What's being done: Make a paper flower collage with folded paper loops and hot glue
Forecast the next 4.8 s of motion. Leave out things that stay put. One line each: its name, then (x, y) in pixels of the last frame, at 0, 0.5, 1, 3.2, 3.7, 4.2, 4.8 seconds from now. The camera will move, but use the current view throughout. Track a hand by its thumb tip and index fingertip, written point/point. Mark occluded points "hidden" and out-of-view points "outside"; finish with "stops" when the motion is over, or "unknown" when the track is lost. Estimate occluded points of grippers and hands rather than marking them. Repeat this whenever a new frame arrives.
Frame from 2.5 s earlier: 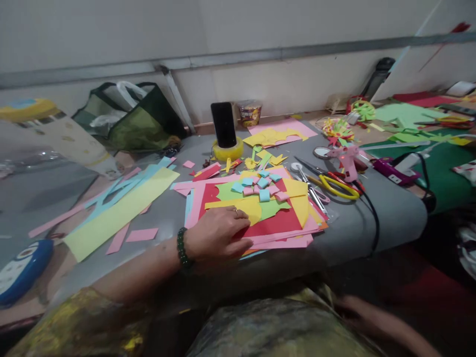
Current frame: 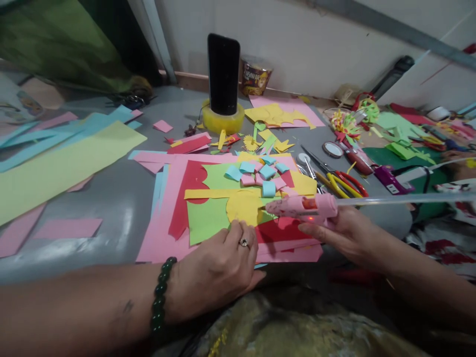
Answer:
pink hot glue gun: (306, 206) (307, 213) hidden hidden (280, 203) outside (375, 150)
left hand: (266, 265)/(253, 232) (265, 265)/(254, 231) (265, 265)/(253, 231) (265, 263)/(245, 243) (264, 265)/(248, 237) stops
right hand: (295, 230)/(283, 230) (297, 238)/(295, 243) unknown

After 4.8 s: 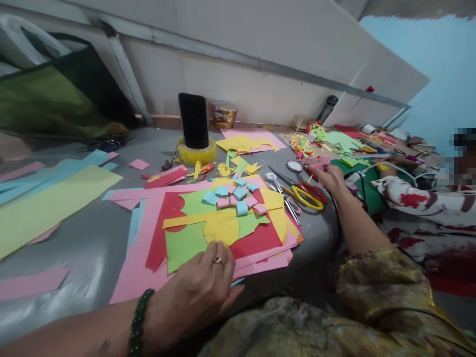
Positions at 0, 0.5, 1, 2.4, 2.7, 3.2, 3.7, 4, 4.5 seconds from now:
blue paper loop: (242, 208) (242, 208) (242, 208) (242, 208) (241, 212) (244, 212) (259, 196) (269, 177) (298, 182)
left hand: (237, 275)/(228, 254) (237, 274)/(229, 252) (240, 277)/(227, 252) (243, 282)/(228, 254) stops
right hand: (310, 166)/(319, 175) (310, 170)/(320, 180) (312, 182)/(327, 194) (257, 205)/(263, 204) (239, 218)/(250, 212) (240, 214)/(245, 205) (256, 199)/(262, 199) (266, 182)/(272, 181) (293, 187)/(300, 186)

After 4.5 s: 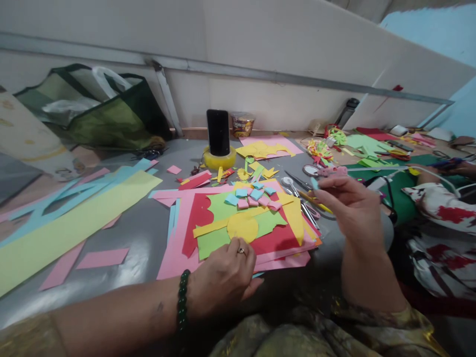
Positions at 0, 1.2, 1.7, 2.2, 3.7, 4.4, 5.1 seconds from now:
long yellow paper strip: (232, 219) (233, 220) (256, 209) (261, 208) (237, 182) (196, 195) (200, 193)
green paper sheet with cut edges: (223, 228) (223, 228) (223, 228) (232, 228) (248, 224) stops
blue paper loop: (315, 184) (256, 206) hidden hidden hidden hidden hidden
pink paper loop: (274, 205) (275, 204) (272, 188) (280, 188) (273, 174) (264, 183) (264, 182)
left hand: (261, 276)/(247, 251) (262, 275)/(248, 248) (263, 278)/(247, 253) (225, 213)/(222, 208) (240, 189)/(228, 187) (274, 185)/(264, 182) (268, 187)/(257, 178)
right hand: (310, 189)/(317, 188) (272, 206)/(274, 199) (282, 194)/(283, 195) (287, 191)/(288, 193) (280, 176)/(283, 176) (275, 187)/(277, 189) (274, 186)/(274, 184)

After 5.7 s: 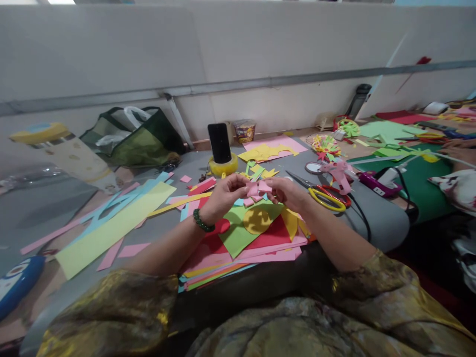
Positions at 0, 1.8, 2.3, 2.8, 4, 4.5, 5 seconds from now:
yellow paper circle: (257, 219) (257, 219) (257, 219) (257, 219) (238, 230) stops
long yellow paper strip: (197, 197) (189, 200) stops
green paper sheet with cut edges: (241, 221) (240, 213) (231, 212) (231, 212) (226, 214) stops
pink paper loop: (263, 187) hidden hidden hidden (234, 204) (235, 207) (240, 223)
left hand: (257, 192)/(248, 187) (278, 194)/(274, 184) (254, 155)/(248, 153) (267, 139)/(266, 140) (223, 233)/(229, 235) (227, 238)/(231, 238) (226, 243)/(232, 238)
right hand: (260, 184)/(261, 188) (276, 192)/(279, 203) unknown

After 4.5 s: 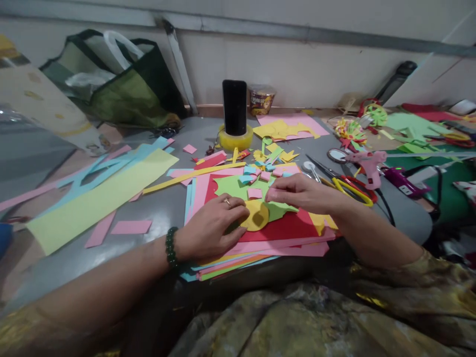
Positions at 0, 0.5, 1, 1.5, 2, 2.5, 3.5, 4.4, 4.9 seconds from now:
pink paper loop: (271, 192) (269, 211) (266, 213) (264, 213) (265, 214) (264, 214) hidden (276, 219) (276, 219)
pink paper loop: (254, 193) (254, 193) (254, 193) (254, 193) (254, 193) (254, 193) (255, 192) (261, 181) (264, 176)
left hand: (246, 225)/(248, 224) (243, 229)/(249, 224) (244, 230)/(249, 225) (244, 230)/(249, 225) (245, 230)/(247, 226) (245, 230)/(247, 226) (253, 230)/(246, 229) (275, 177)/(278, 159) (239, 131)/(234, 139)
right hand: (264, 200)/(275, 208) (261, 212)/(272, 209) (261, 213)/(269, 212) (267, 211)/(264, 214) (272, 218)/(265, 222) (276, 218)/(264, 216) (256, 195)/(252, 192) (267, 155)/(268, 161) outside

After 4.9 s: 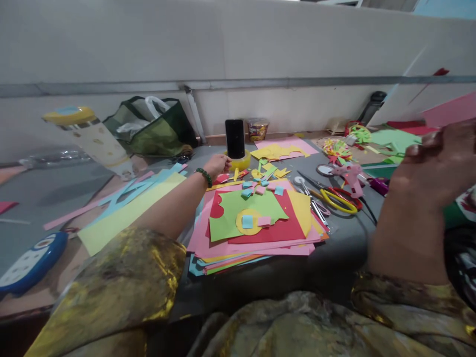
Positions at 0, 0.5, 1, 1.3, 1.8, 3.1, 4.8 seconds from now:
pink hot glue gun: (350, 176) (350, 176) (350, 176) (350, 176) (350, 176) (373, 162) (286, 205)
green paper sheet with cut edges: (241, 212) (241, 212) (243, 212) (250, 207) (242, 210) (249, 205) (249, 205)
pink paper loop: (260, 190) (264, 199) stops
blue paper loop: (247, 222) (248, 221) (243, 222) (244, 222) (228, 184) hidden hidden
left hand: (237, 156)/(234, 162) (252, 223)/(246, 216) (253, 205)/(243, 204) (250, 228)/(244, 218) (238, 190)/(228, 190) (240, 230)/(240, 240) (240, 237)/(250, 241)
right hand: (430, 119)/(427, 127) (268, 200)/(262, 200) (277, 209)/(271, 213) (276, 209)/(271, 213) (276, 210)/(272, 215) (356, 175)/(361, 177) (279, 215)/(305, 221)

